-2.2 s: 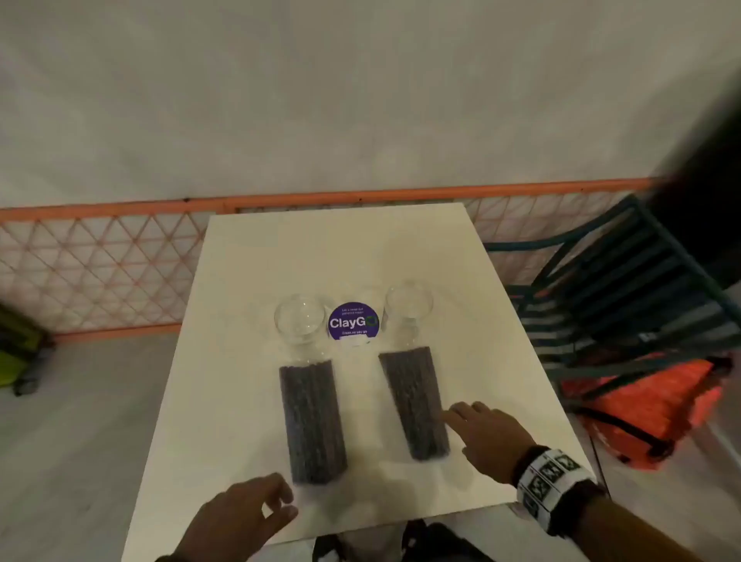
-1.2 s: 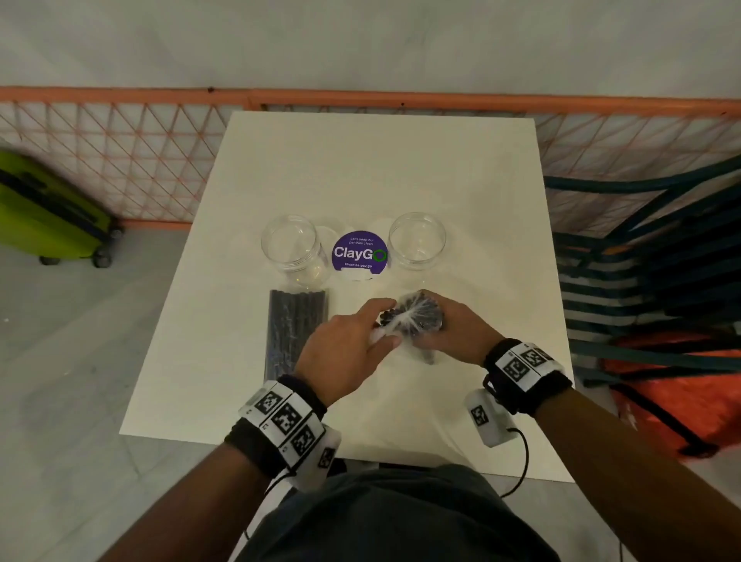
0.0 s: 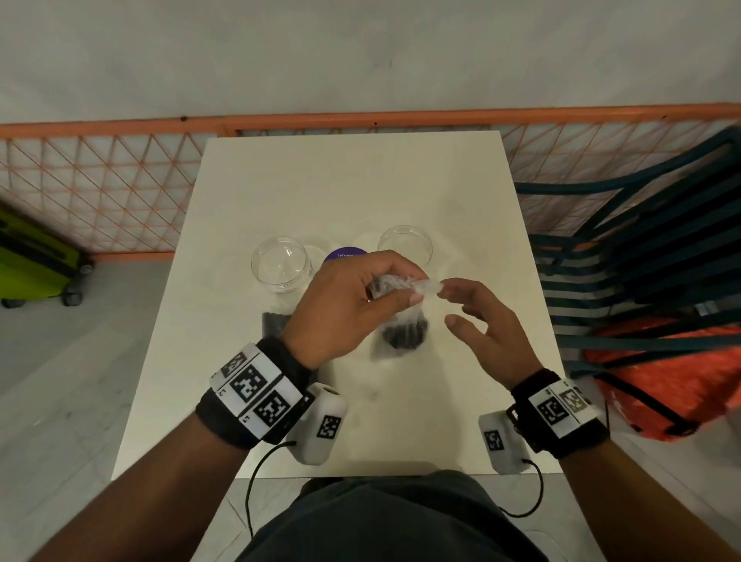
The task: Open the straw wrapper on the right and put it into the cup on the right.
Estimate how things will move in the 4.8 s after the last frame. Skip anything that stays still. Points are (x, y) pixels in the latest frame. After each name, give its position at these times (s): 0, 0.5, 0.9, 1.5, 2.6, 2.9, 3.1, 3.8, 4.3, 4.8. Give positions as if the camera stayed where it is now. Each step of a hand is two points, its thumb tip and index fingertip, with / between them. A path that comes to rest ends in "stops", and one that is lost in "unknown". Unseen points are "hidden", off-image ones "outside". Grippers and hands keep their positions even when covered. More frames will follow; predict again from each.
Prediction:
bundle of thin black straws: (404, 330) (412, 326) (411, 329) (412, 335) (411, 332) (415, 332) (416, 331) (417, 322) (419, 308) (397, 308)
clear plastic straw wrapper: (403, 313) (409, 309) (409, 309) (419, 323) (411, 325) (415, 327) (416, 333) (414, 341) (408, 334) (390, 330)
left hand: (415, 292)/(418, 280) (416, 282)/(422, 270) (425, 286)/(411, 240) (427, 355)/(398, 298) (415, 340)/(410, 318) (430, 349)/(404, 288) (423, 344)/(416, 330) (415, 357)/(410, 343) (433, 366)/(412, 324) (395, 361)/(400, 344)
right hand: (445, 318)/(443, 288) (410, 342)/(421, 292) (399, 352)/(413, 313) (393, 362)/(408, 322) (398, 353)/(413, 305) (406, 357)/(411, 329) (400, 361)/(409, 343) (391, 348)/(413, 311) (399, 300)/(398, 290) (403, 306)/(406, 263)

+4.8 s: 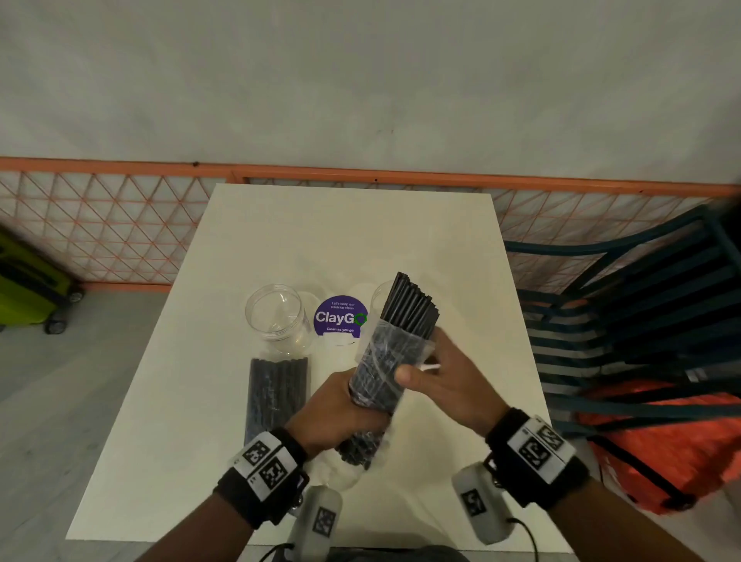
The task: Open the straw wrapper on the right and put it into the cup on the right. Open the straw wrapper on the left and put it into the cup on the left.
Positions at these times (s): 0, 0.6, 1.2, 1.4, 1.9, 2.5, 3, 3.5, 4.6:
bundle of thin black straws: (388, 365) (389, 354) (434, 248) (414, 264) (401, 300) stops
bundle of thick black straws: (277, 406) (277, 406) (277, 406) (277, 406) (277, 406) (277, 406) (277, 406) (270, 423) (255, 400)
clear plastic straw wrapper: (380, 388) (346, 396) (454, 214) (424, 223) (520, 209) (519, 307) (444, 374) stops
clear plastic straw wrapper: (277, 406) (277, 406) (277, 406) (277, 406) (277, 406) (277, 406) (277, 406) (270, 423) (252, 404)
left hand: (383, 422)/(389, 404) (374, 346)/(391, 375) (332, 365)/(338, 356) (308, 387)/(314, 380) (322, 388)/(324, 382) (325, 407)/(329, 402) (298, 419)/(291, 414) (291, 460)/(244, 440) (243, 415)/(246, 406)
right hand: (394, 369)/(399, 322) (369, 361)/(347, 333) (408, 243)/(424, 231) (384, 261)/(407, 244) (477, 220)/(484, 217) (455, 361)/(468, 368) (432, 388)/(474, 392) (417, 424)/(433, 416) (281, 416)/(299, 377)

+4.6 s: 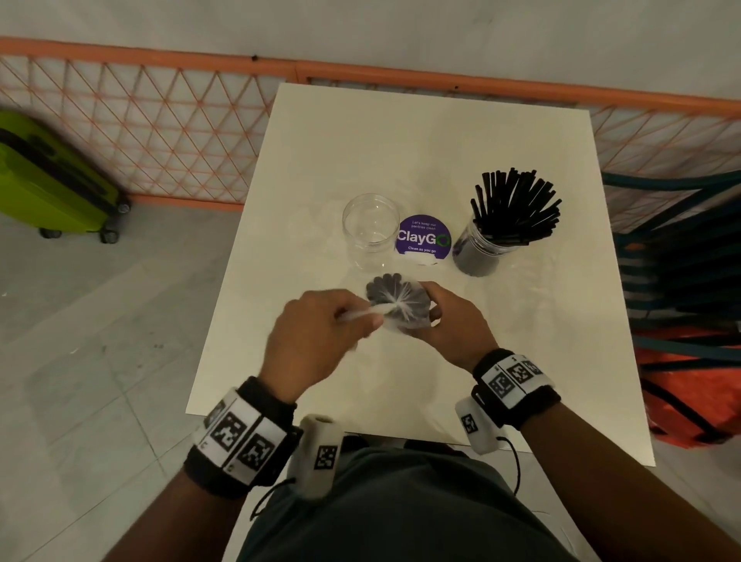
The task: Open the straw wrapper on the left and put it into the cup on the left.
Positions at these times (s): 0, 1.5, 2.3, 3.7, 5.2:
bundle of thick black straws: (397, 300) (388, 299) (394, 321) (367, 289) (402, 133)
clear plastic straw wrapper: (395, 304) (394, 277) (395, 316) (368, 269) (418, 84)
left hand: (378, 315)/(377, 307) (394, 340)/(365, 264) (396, 338)/(386, 320) (392, 340)/(385, 339) (367, 105)/(378, 137)
right hand: (396, 321)/(406, 287) (374, 322)/(387, 290) (375, 350)/(389, 322) (383, 337)/(390, 327) (359, 137)/(389, 124)

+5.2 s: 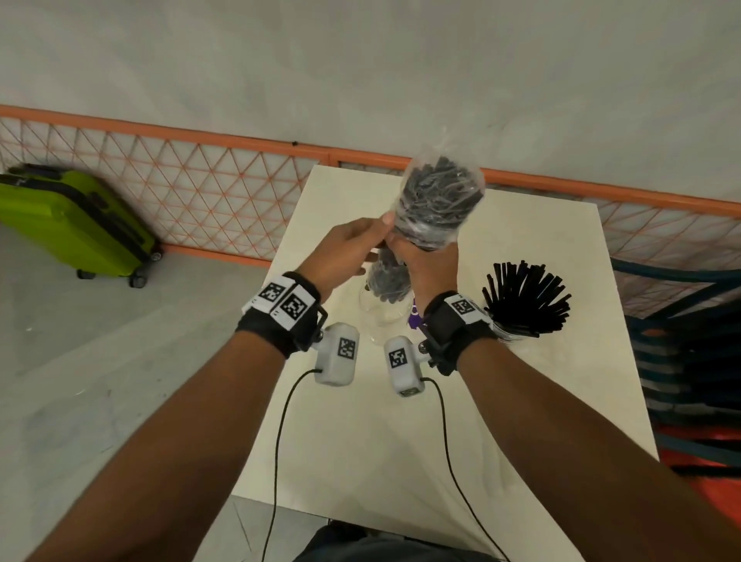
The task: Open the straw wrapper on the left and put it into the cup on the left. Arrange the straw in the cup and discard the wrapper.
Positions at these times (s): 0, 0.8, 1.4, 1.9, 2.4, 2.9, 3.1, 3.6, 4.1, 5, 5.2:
bundle of thick black straws: (419, 226) (396, 284) (392, 289) (392, 289) (392, 289) (392, 289) (392, 289) (394, 283) (397, 282) hidden hidden
clear plastic straw wrapper: (435, 203) (434, 216) (432, 218) (492, 215) (563, 373) (452, 458) stops
left hand: (390, 211)/(397, 233) (308, 340)/(309, 343) (315, 361)/(315, 361) (323, 365)/(324, 360) (368, 370)/(365, 364) (373, 356)/(360, 341) (383, 345)/(348, 301) (415, 311)/(394, 260) (411, 301)/(400, 268) (400, 295)/(391, 264) (402, 300)/(396, 269)
right hand: (380, 233)/(407, 220) (435, 216)/(433, 204) (429, 224)/(422, 215) (528, 198)/(501, 180) (573, 399)/(566, 422) (541, 424)/(574, 438) (526, 412)/(555, 424) (409, 310)/(410, 271) (378, 279)/(403, 253) (377, 290)/(399, 256) (377, 291)/(403, 254)

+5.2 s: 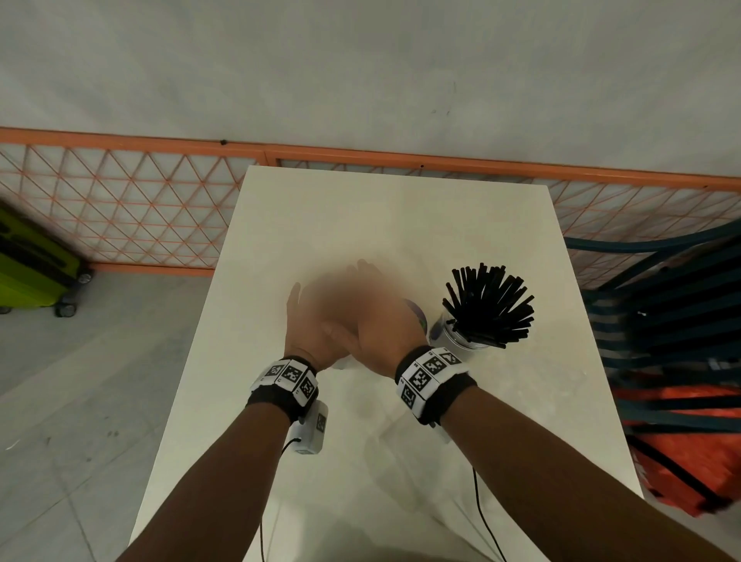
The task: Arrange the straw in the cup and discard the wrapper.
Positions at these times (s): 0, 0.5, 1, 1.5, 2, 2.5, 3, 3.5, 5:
bundle of thin black straws: (484, 311) (484, 311) (484, 311) (484, 311) (485, 302) (496, 308) (490, 307) (490, 308) (503, 319)
left hand: (358, 322)/(349, 285) (373, 326)/(354, 280) (383, 329)/(328, 254) (479, 383)/(424, 305) (505, 327)/(492, 290) (499, 323)/(484, 292) (497, 329)/(483, 294) (495, 322)/(485, 295) (453, 376)/(432, 342)
right hand: (326, 319)/(353, 271) (344, 300)/(365, 256) (509, 288)/(504, 280) (524, 368)/(548, 310) (476, 333)/(484, 285) (486, 319)/(498, 294) (476, 302)/(502, 256) (481, 303)/(506, 266) (499, 471)/(506, 387)

